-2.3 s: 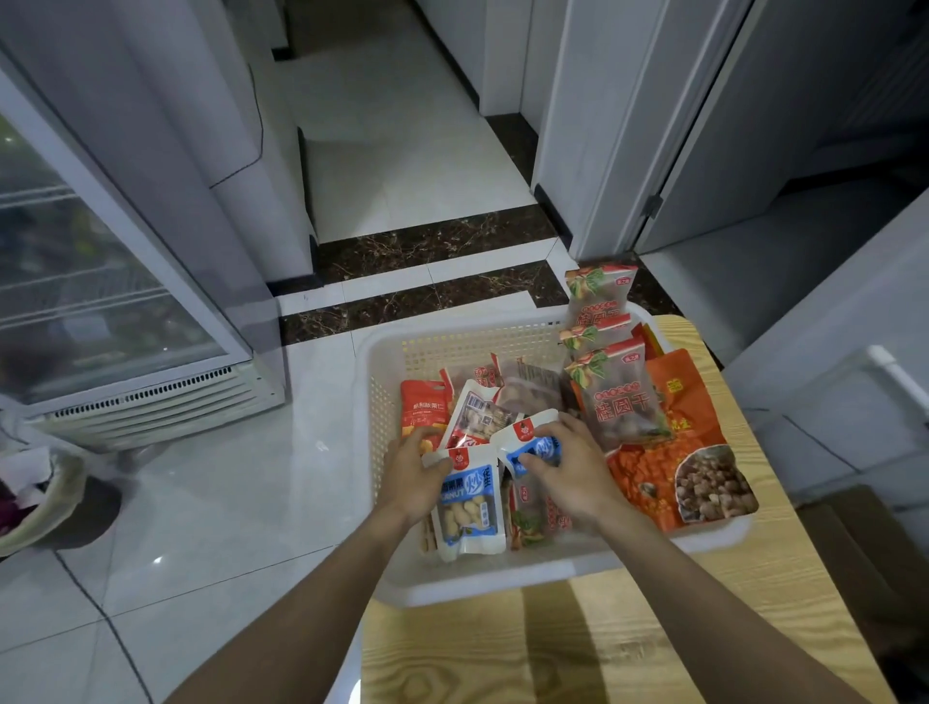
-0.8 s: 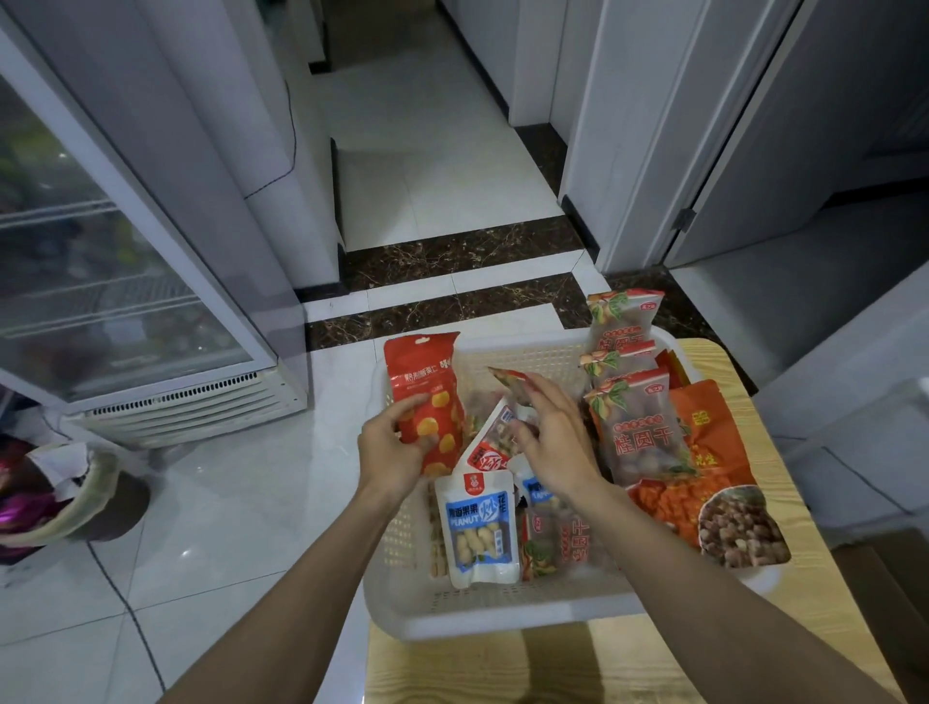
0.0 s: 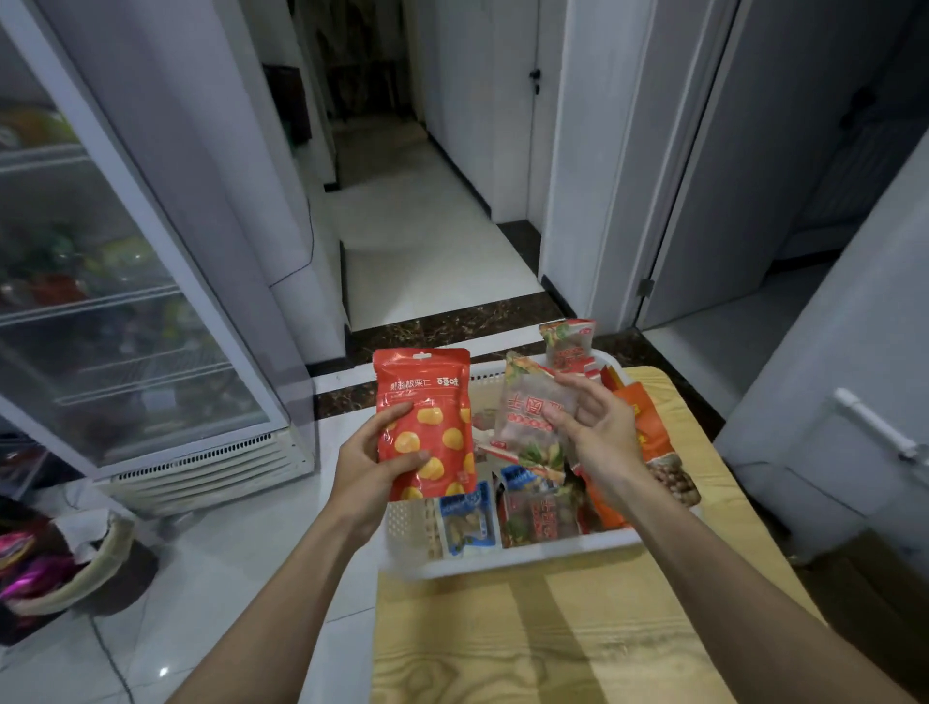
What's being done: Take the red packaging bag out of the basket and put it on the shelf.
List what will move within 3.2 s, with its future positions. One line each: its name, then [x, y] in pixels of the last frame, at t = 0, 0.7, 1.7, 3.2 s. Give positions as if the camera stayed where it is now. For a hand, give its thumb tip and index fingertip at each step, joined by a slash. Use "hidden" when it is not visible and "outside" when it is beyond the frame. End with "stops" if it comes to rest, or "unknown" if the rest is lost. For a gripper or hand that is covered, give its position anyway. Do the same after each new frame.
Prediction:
red snack bag with yellow nut pattern: [424, 424] [595, 678] hidden hidden
transparent dried longan bag: [531, 418] outside hidden hidden
left hand: [432, 453]/[414, 404] outside/[586, 630] unknown
right hand: [544, 411]/[553, 376] outside unknown

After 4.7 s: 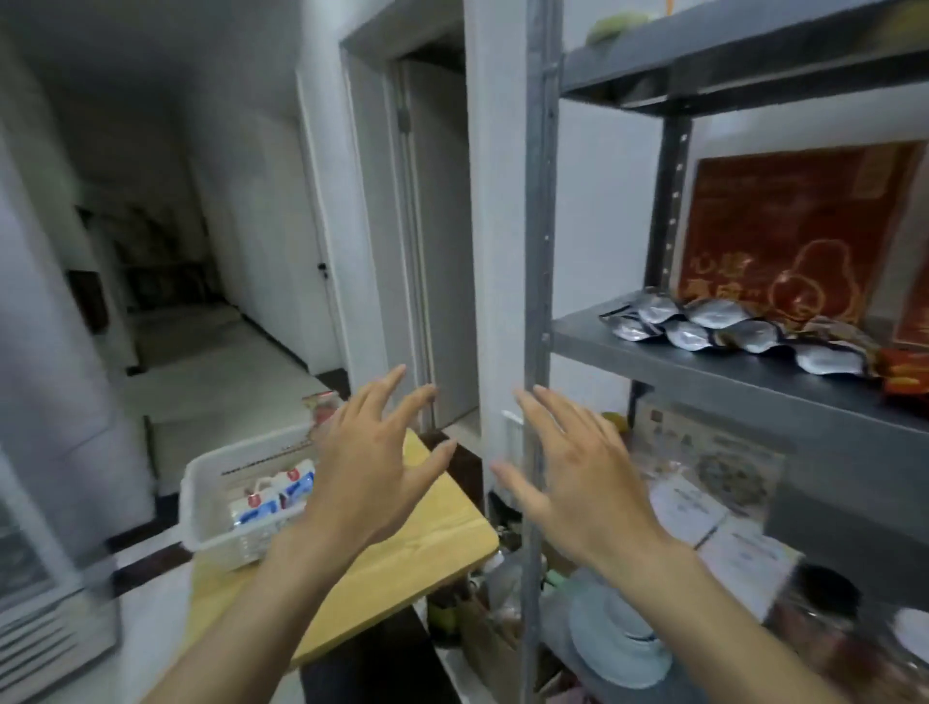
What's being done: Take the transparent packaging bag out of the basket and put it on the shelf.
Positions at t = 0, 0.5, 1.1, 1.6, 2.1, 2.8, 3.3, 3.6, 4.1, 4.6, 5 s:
transparent dried longan bag: [332, 437] [332, 437] [332, 437] [326, 427] [341, 415] [313, 396] [301, 418] [363, 454] outside hidden outside
transparent dried longan bag: hidden hidden [317, 424] [317, 424] [319, 431] [287, 411] [286, 411] [341, 434] [759, 598] outside outside
left hand: [453, 439]/[435, 389] [210, 508]/[200, 456] [279, 437]/[277, 412] [292, 440]/[292, 424] [323, 439]/[316, 426] [283, 426]/[278, 412] [275, 438]/[273, 414] [334, 465]/[334, 432] [728, 648]/[722, 566] outside outside
right hand: [491, 454]/[515, 386] [270, 486]/[300, 430] [305, 428]/[333, 408] [317, 435]/[335, 420] [333, 421]/[349, 411] [315, 402]/[331, 376] [309, 427]/[310, 412] [376, 464]/[367, 461] outside unknown

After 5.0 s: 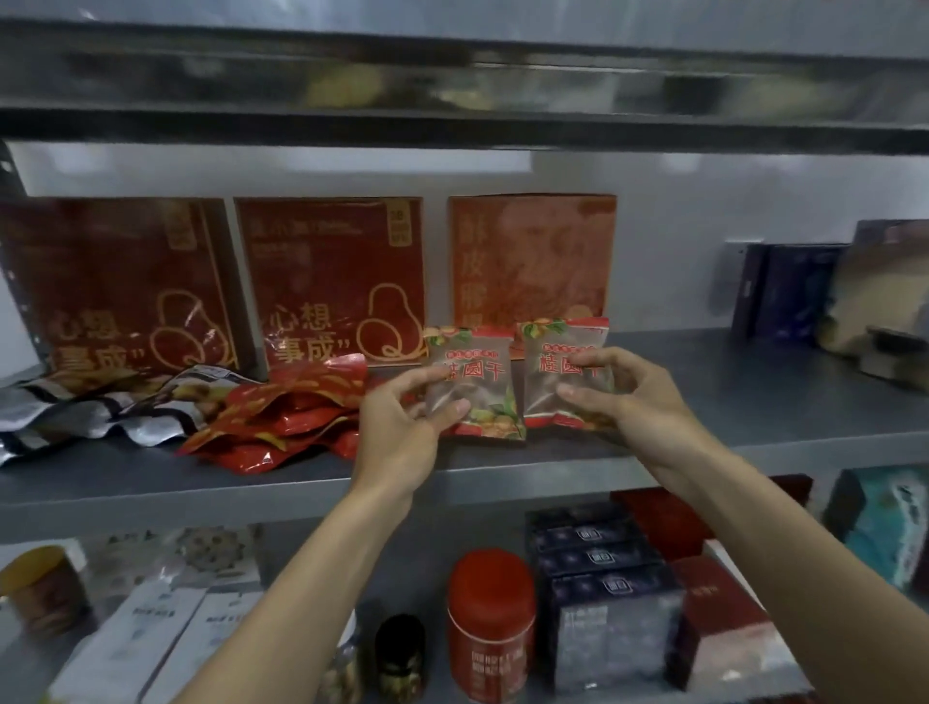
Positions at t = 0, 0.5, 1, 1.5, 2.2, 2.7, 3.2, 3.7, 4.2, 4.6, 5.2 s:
transparent dried longan bag: [565, 373] [528, 367] [525, 374] [529, 370] [554, 397] stops
transparent dried longan bag: [473, 383] [474, 395] [478, 416] [480, 415] [469, 416] stops
left hand: [470, 402]/[456, 365] [453, 399]/[454, 372] [462, 398]/[452, 376] [467, 404]/[454, 381] [134, 662]/[57, 579] unknown
right hand: [555, 391]/[567, 365] [517, 371]/[519, 356] [516, 365]/[513, 359] [525, 366]/[525, 333] [245, 640]/[240, 494] unknown

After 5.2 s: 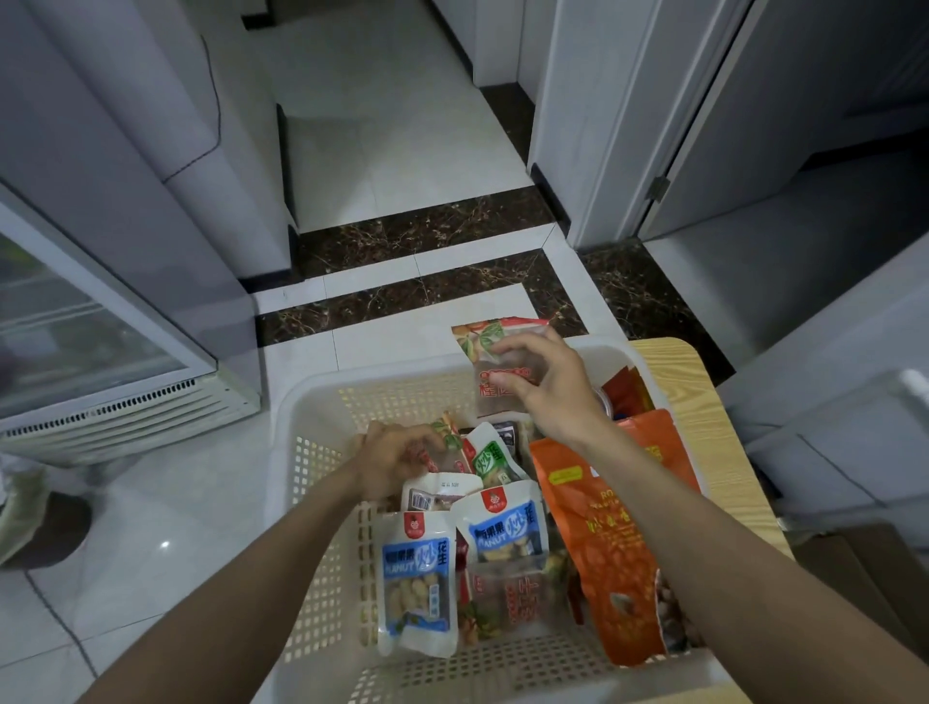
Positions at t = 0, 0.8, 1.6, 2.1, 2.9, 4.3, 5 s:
transparent dried longan bag: [504, 363] [603, 426] hidden hidden hidden hidden hidden
transparent dried longan bag: [433, 450] [420, 466] hidden hidden hidden hidden hidden
left hand: [427, 469]/[446, 457] [416, 488]/[419, 437] unknown
right hand: [497, 377]/[492, 351] [594, 434]/[610, 388] unknown

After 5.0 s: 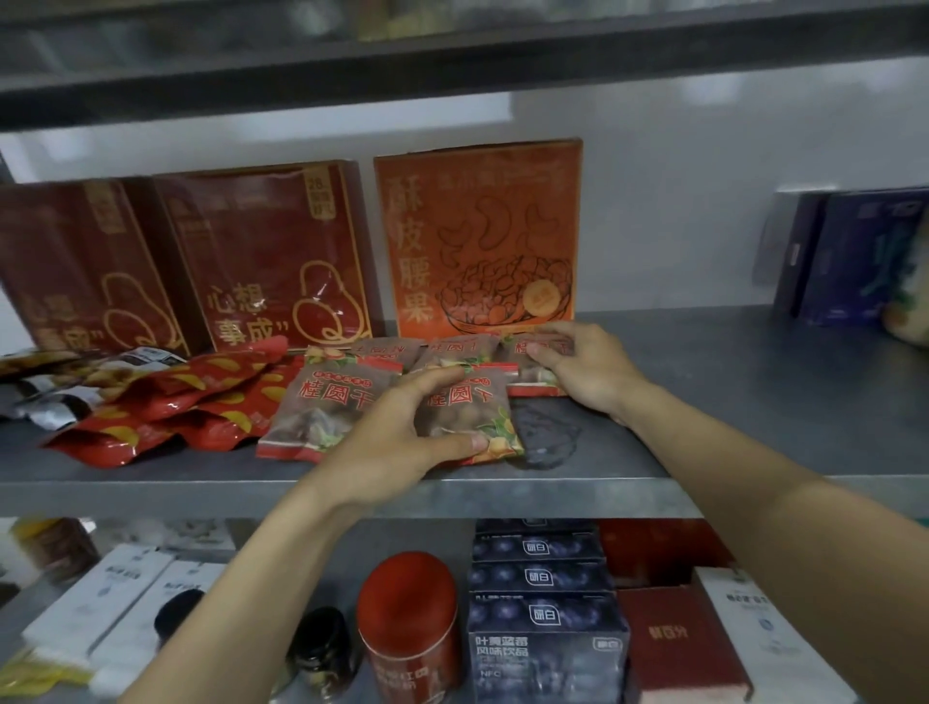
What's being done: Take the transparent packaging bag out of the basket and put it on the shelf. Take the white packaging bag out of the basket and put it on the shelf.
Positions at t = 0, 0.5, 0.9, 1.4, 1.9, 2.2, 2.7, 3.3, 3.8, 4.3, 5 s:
left hand: [483, 441]/[471, 365] [419, 458]/[398, 383] [1, 689]/outside unknown
right hand: [527, 344]/[531, 330] [445, 424]/[455, 336] outside/[25, 497] unknown

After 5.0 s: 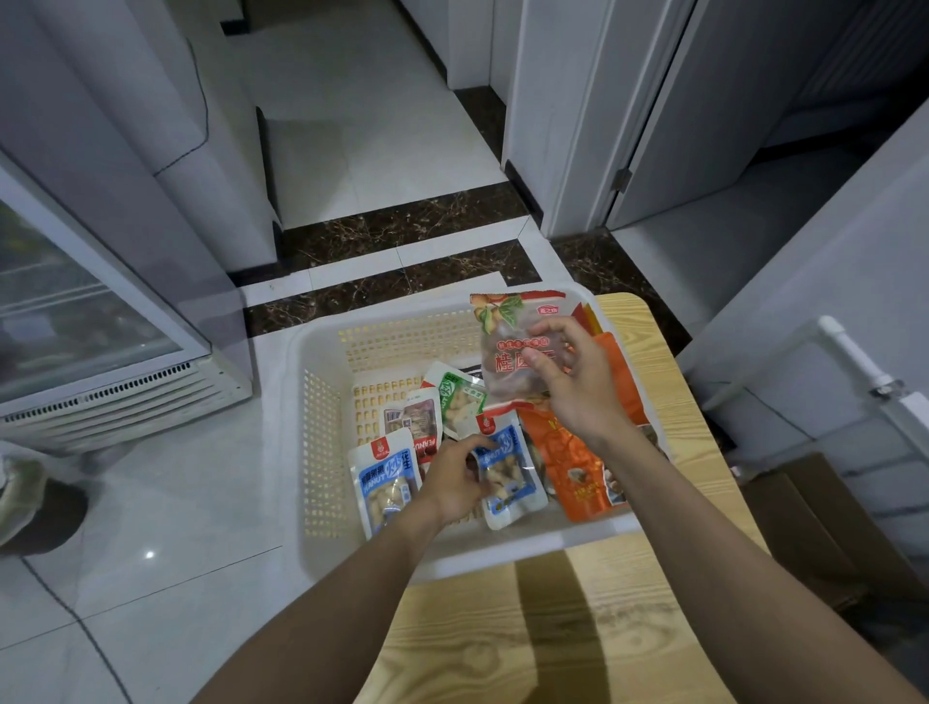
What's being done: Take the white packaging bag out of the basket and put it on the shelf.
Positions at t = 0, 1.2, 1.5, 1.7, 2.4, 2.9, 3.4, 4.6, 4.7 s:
transparent dried longan bag: [523, 348] [515, 377] [517, 449] [549, 572] hidden hidden hidden hidden hidden
white and blue peanut bag: [504, 467] [399, 442] [401, 478] [414, 541] hidden hidden hidden hidden hidden
left hand: [491, 493]/[499, 453] [395, 458]/[392, 428] [394, 494]/[392, 464] [404, 552]/[405, 526] unknown
right hand: [526, 351]/[526, 335] [522, 372]/[518, 352] [533, 442]/[526, 424] [570, 554]/[568, 558] unknown

